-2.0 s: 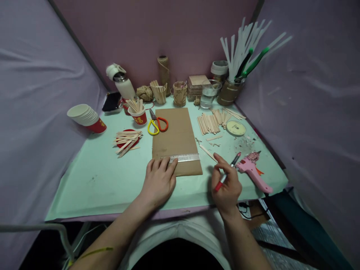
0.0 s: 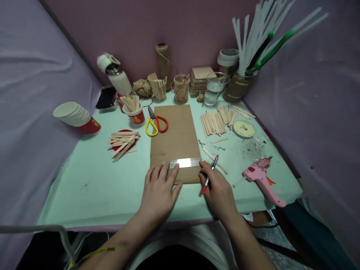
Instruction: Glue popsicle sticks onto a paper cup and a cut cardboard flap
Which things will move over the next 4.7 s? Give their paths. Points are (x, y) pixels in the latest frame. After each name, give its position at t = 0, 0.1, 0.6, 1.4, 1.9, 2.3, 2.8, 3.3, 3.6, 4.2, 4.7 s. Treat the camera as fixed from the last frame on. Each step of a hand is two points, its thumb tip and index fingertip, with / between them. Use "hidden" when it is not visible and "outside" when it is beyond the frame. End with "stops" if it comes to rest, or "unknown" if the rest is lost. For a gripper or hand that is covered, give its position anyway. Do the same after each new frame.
left hand: (179, 183)/(178, 165) (178, 182)/(178, 165) (178, 183)/(178, 165) (178, 183)/(177, 165) (180, 184)/(178, 165) (186, 186)/(179, 165) (163, 178)/(165, 155) (163, 180)/(172, 163) (164, 180)/(174, 164) (164, 180)/(174, 164) (173, 182)/(180, 164)

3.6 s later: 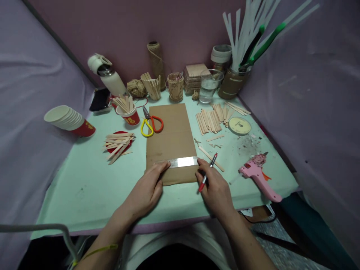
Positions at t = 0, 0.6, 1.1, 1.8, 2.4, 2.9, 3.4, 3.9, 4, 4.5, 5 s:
red pen: (208, 173) (207, 173) (207, 173) (207, 173) (207, 174) (207, 174) (216, 174) (179, 147) stops
left hand: (160, 180)/(169, 164) (160, 181)/(170, 164) (169, 182)/(176, 163) (181, 183)/(178, 164) (183, 183)/(178, 165) (188, 183)/(183, 163) (190, 184)/(183, 163) stops
right hand: (199, 174)/(196, 163) (199, 174)/(196, 162) (199, 174)/(196, 161) (198, 174)/(195, 166) (198, 175)/(195, 170) (198, 175)/(195, 170) (206, 173)/(201, 162) (172, 144)/(177, 150) (171, 144)/(176, 150) (170, 146)/(174, 152) (169, 147)/(174, 152)

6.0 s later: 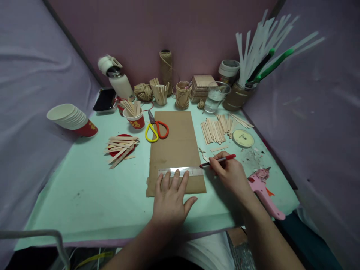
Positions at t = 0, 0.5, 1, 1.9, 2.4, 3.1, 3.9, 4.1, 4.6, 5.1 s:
clear plastic ruler: (181, 173) (180, 172) (183, 185) (187, 202) (208, 154) (210, 152) stops
red pen: (218, 160) (228, 168) (229, 191) (219, 200) (238, 156) (237, 157) (198, 173) (203, 179) (194, 190) (193, 190)
wooden popsicle stick: (206, 159) (206, 159) (206, 159) (206, 159) (206, 159) (206, 159) (187, 174) (188, 174) (183, 177) (182, 178)
left hand: (195, 195)/(187, 172) (194, 194)/(187, 172) (194, 220)/(189, 190) (167, 209)/(174, 200) (149, 185)/(147, 171) (146, 183)/(146, 170) (163, 189)/(168, 181) (171, 198)/(173, 187) (188, 214)/(182, 188) (188, 213)/(181, 188)
right hand: (210, 157)/(213, 164) (220, 163)/(221, 171) (219, 189)/(214, 181) (208, 205)/(205, 199) (218, 159)/(224, 157) (223, 161)/(225, 157) (197, 181)/(193, 184) (197, 184)/(189, 181) (189, 193)/(179, 183) (190, 193)/(178, 186)

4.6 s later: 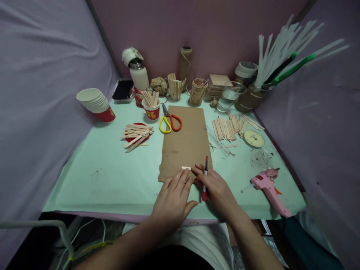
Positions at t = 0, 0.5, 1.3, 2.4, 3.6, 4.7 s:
brown cardboard sheet: (186, 142) (186, 142) (186, 142) (186, 142) (190, 139) (203, 146)
red pen: (205, 178) (203, 177) (232, 184) (219, 168) (239, 163) hidden
scissors with yellow and red handles: (169, 120) (169, 120) (169, 120) (169, 120) (169, 120) (159, 122)
left hand: (197, 200)/(192, 176) (197, 200)/(192, 177) (197, 199)/(192, 177) (196, 197)/(193, 178) (176, 159)/(174, 157) (188, 179)/(190, 170)
right hand: (199, 181)/(191, 171) (200, 181)/(190, 173) (219, 182)/(217, 178) (209, 172)/(207, 170) (222, 159)/(226, 158) (154, 127)/(159, 121)

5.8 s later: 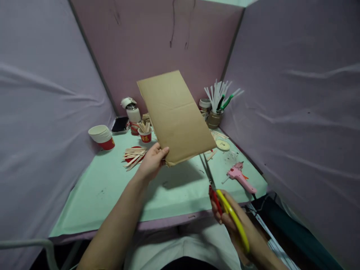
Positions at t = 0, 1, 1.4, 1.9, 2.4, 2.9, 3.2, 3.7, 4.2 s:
brown cardboard sheet: (175, 118) (170, 116) (173, 117) (173, 116) (160, 108) (189, 150) (200, 131) (182, 105) (192, 119)
scissors with yellow and red handles: (217, 195) (186, 182) (187, 182) (188, 181) (205, 198) (226, 158) (224, 150) (206, 171) (189, 171)
left hand: (172, 147)/(170, 142) (160, 146)/(161, 140) (162, 146)/(163, 140) (163, 147)/(164, 140) (148, 142)/(150, 135) (158, 152)/(164, 147) (150, 143)/(169, 147) (158, 135)/(154, 126) (166, 143)/(164, 135)
right hand: (217, 211)/(212, 197) (180, 196)/(183, 183) (181, 197)/(185, 185) (183, 197)/(187, 184) (200, 211)/(203, 197) (207, 159)/(213, 160) (206, 144)/(214, 150) (200, 173)/(201, 175) (184, 175)/(185, 176)

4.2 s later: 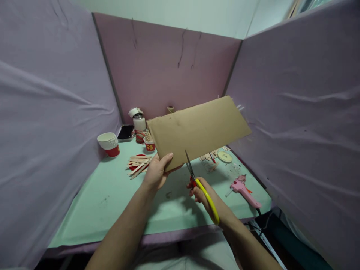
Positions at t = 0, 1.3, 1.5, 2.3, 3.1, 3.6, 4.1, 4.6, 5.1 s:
brown cardboard sheet: (198, 131) (197, 135) (197, 135) (196, 136) (196, 137) (198, 137) (199, 137) (198, 143) (201, 149)
scissors with yellow and red handles: (196, 181) (194, 181) (193, 180) (194, 182) (195, 185) (196, 187) (196, 188) (196, 193) (196, 193)
left hand: (175, 153)/(172, 145) (174, 155)/(172, 148) (173, 155)/(171, 148) (174, 156)/(171, 149) (174, 158)/(171, 149) (174, 159)/(171, 150) (174, 160)/(171, 151) (175, 159)/(172, 153) (177, 163)/(174, 156)
right hand: (192, 186)/(191, 187) (189, 182)/(188, 188) (189, 183)/(188, 188) (188, 183)/(192, 191) (188, 184)/(192, 195) (187, 187)/(194, 198) (186, 189)/(195, 198) (188, 194)/(195, 205) (190, 193)/(194, 205)

